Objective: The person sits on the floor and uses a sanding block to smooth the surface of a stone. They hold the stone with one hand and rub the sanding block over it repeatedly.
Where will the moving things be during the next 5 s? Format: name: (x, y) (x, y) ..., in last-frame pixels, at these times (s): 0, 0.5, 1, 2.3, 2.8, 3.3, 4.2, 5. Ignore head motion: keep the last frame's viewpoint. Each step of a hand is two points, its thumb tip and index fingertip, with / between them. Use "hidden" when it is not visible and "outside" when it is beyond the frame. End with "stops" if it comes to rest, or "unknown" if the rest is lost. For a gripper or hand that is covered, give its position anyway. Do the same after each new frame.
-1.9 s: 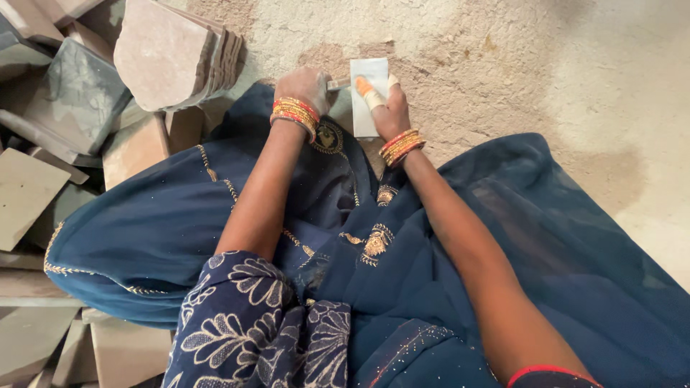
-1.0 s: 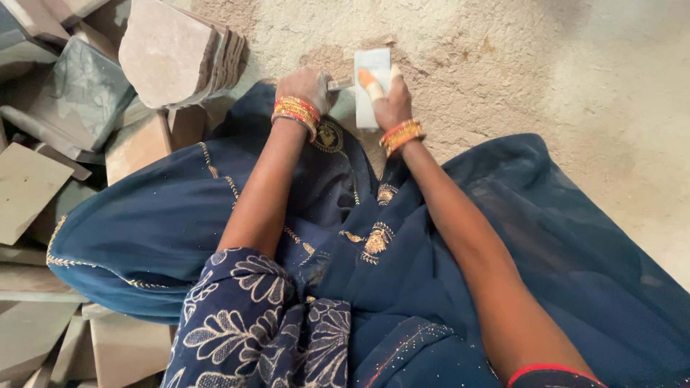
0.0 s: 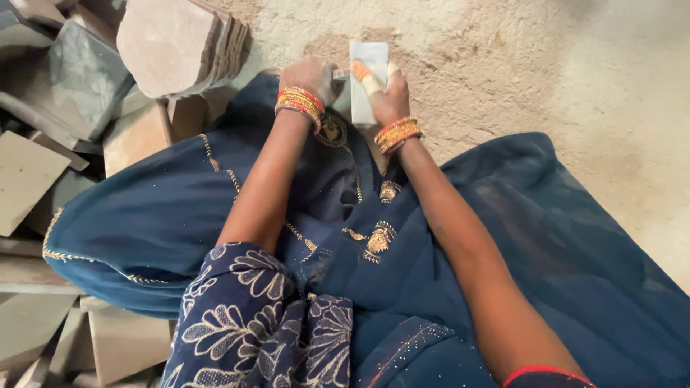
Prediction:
pale blue-grey sanding block: (370, 83) (375, 76) (375, 67) (388, 50) outside outside (370, 41) (371, 40)
thin flat stone tile: (344, 92) (347, 88) (349, 91) (308, 48) hidden hidden (340, 61) (345, 56)
left hand: (332, 86)/(327, 82) (337, 82)/(330, 77) (333, 82)/(330, 80) (310, 60)/(304, 44) unknown
right hand: (358, 68)/(369, 72) (371, 71)/(385, 66) (380, 67)/(391, 58) (360, 48)/(394, 24) outside outside (354, 22)/(372, 22) (376, 40)/(388, 35)

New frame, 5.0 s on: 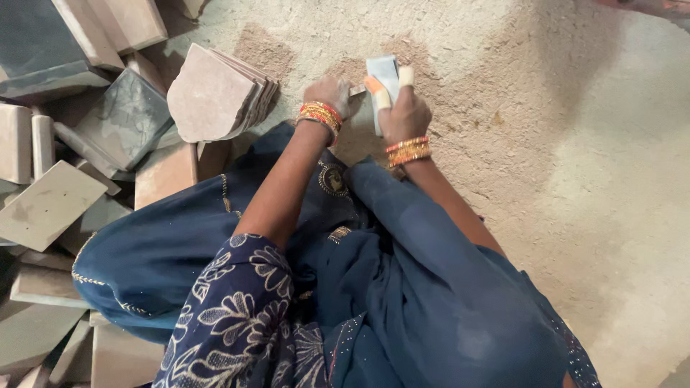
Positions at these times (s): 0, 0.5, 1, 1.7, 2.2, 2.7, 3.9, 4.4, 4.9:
pale blue-grey sanding block: (385, 95) (387, 83) (385, 93) (380, 63) (385, 54) (397, 52) (406, 91) (394, 86) (385, 99)
thin flat stone tile: (360, 106) (358, 103) (359, 104) (355, 97) (364, 96) (378, 91) (381, 92) (375, 94) (371, 107)
left hand: (355, 101)/(349, 97) (362, 101)/(346, 92) (357, 106)/(343, 99) (359, 101)/(339, 98) (356, 89)/(350, 92) (369, 88)/(360, 88) (373, 85)/(366, 80) (369, 78)/(363, 75) (362, 79)/(360, 79)
right hand: (390, 96)/(401, 92) (379, 75)/(402, 73) (381, 84)/(402, 83) (376, 54)/(397, 50) (386, 55)/(402, 48) (403, 57)/(413, 48) (406, 96)/(420, 94) (398, 87)/(411, 79) (390, 107)/(401, 100)

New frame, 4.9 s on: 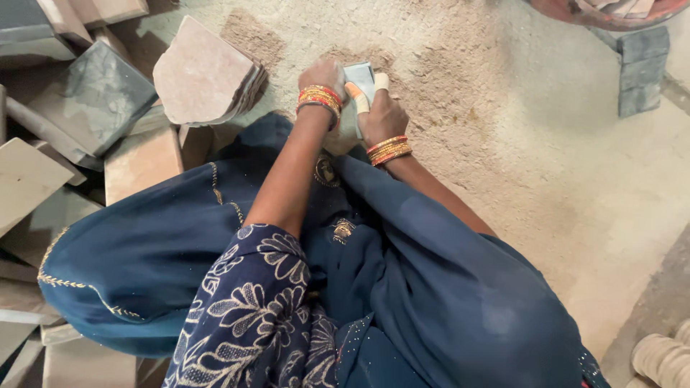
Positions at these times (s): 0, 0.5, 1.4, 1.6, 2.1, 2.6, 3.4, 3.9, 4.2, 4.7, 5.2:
pale blue-grey sanding block: (362, 99) (366, 69) (344, 75) (348, 106) (364, 110) (365, 126) (361, 106) (364, 102) (378, 131) (371, 103) (365, 98)
thin flat stone tile: (346, 108) (342, 95) (318, 113) (323, 116) (338, 120) (335, 118) (341, 123) (343, 118) (346, 119) stops
left hand: (337, 81)/(336, 80) (341, 93)/(338, 85) (312, 112)/(315, 95) (326, 112)/(324, 95) (344, 113)/(345, 101) (340, 105)/(339, 103) (340, 114)/(346, 100) (343, 110)/(349, 100) (348, 107)/(349, 101) (348, 116)/(349, 102) (353, 120)/(346, 107)
right hand: (367, 107)/(378, 101) (359, 60)/(379, 56) (337, 68)/(356, 62) (349, 100)/(364, 90) (363, 110)/(376, 105) (363, 121)/(377, 114) (368, 115)/(378, 105) (376, 106)/(384, 94) (368, 122)/(388, 120) (368, 96)/(382, 94) (351, 81)/(371, 80)

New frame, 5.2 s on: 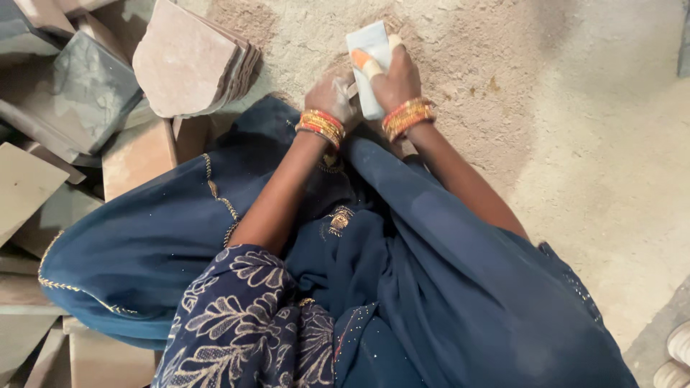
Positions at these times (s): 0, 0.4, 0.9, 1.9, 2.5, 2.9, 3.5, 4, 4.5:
pale blue-grey sanding block: (373, 70) (365, 78) (380, 67) (380, 90) (391, 74) (378, 76) (377, 53) (379, 79) (375, 72)
thin flat stone tile: (354, 99) (347, 100) (359, 89) (359, 91) (370, 90) (361, 91) (360, 92) (359, 98) (361, 101)
right hand: (357, 53)/(379, 49) (357, 67)/(377, 61) (372, 65)/(392, 62) (366, 73)/(388, 69) (374, 61)/(397, 62) (363, 65)/(389, 60) (372, 45)/(390, 31) (371, 71)/(392, 69) (381, 72)/(391, 62)

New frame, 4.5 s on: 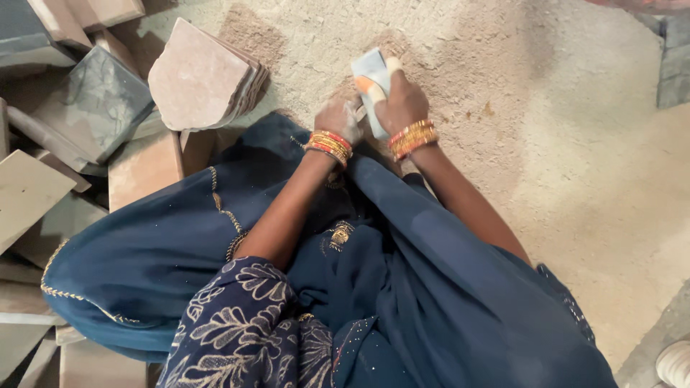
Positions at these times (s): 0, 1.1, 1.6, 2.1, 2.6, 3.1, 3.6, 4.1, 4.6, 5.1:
pale blue-grey sanding block: (375, 93) (385, 118) (380, 98) (372, 93) (371, 79) (388, 113) (370, 91) (391, 89) (371, 91) (367, 85)
thin flat stone tile: (361, 120) (350, 112) (354, 117) (349, 114) (354, 115) (349, 113) (351, 116) (348, 112) (346, 111) (345, 108)
left hand: (366, 117)/(360, 104) (342, 108)/(349, 94) (350, 109)/(361, 93) (355, 110)/(358, 96) (355, 113)/(355, 102) (343, 104)/(352, 91) (354, 103)/(360, 92) (339, 106)/(343, 96) (346, 104)/(344, 98) (347, 107)/(344, 94)
right hand: (381, 93)/(391, 84) (373, 102)/(379, 100) (384, 97)/(395, 94) (371, 88)/(386, 88) (357, 70)/(377, 71) (378, 100)/(388, 99) (378, 98)/(388, 90) (385, 95)/(399, 76) (385, 107)/(382, 105) (378, 110)/(377, 105)

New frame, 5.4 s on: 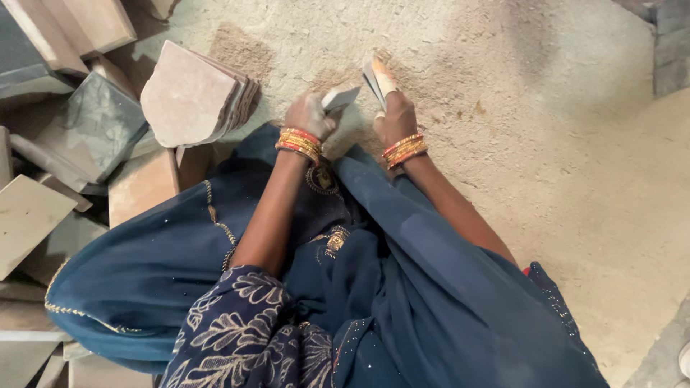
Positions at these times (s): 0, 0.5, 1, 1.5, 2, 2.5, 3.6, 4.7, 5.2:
pale blue-grey sanding block: (375, 85) (384, 81) (377, 94) (434, 85) (374, 102) (380, 105) (384, 80) (384, 94) (398, 110)
thin flat stone tile: (341, 106) (359, 104) (365, 115) (373, 102) (363, 125) (364, 116) (367, 113) stops
left hand: (336, 111)/(327, 108) (362, 107)/(358, 98) (369, 118)/(365, 101) (356, 105)/(352, 103) (361, 137)/(363, 103) (361, 115)/(365, 110) (355, 114)/(357, 108) (356, 104)/(360, 97) (355, 102)/(361, 92)
right hand: (386, 114)/(385, 106) (400, 106)/(397, 103) (383, 110)/(386, 106) (431, 83)/(435, 80) (378, 111)/(392, 105) (384, 115)/(398, 117) (391, 94)/(401, 91) (393, 108)/(403, 102) (402, 115)/(415, 114)

